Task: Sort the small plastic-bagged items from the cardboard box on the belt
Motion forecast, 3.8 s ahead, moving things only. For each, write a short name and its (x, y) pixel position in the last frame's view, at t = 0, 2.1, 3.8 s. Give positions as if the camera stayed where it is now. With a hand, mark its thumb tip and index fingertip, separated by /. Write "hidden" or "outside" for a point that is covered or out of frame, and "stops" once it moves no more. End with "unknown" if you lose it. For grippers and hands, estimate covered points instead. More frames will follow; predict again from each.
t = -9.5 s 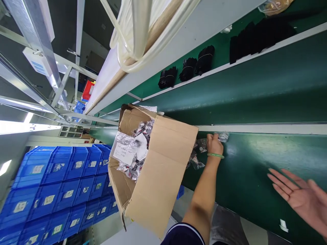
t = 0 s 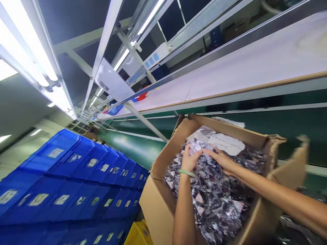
bunch of plastic-bagged parts: (201, 153) (215, 185) hidden
left hand: (202, 151)/(196, 145) (212, 184)/(211, 177) outside
right hand: (203, 150)/(203, 145) (214, 185)/(212, 181) outside

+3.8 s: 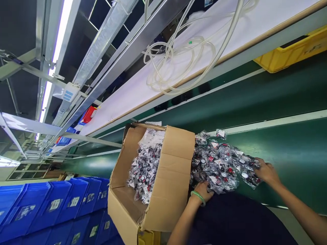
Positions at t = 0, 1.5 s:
left hand: (214, 194)/(211, 185) (223, 196)/(217, 185)

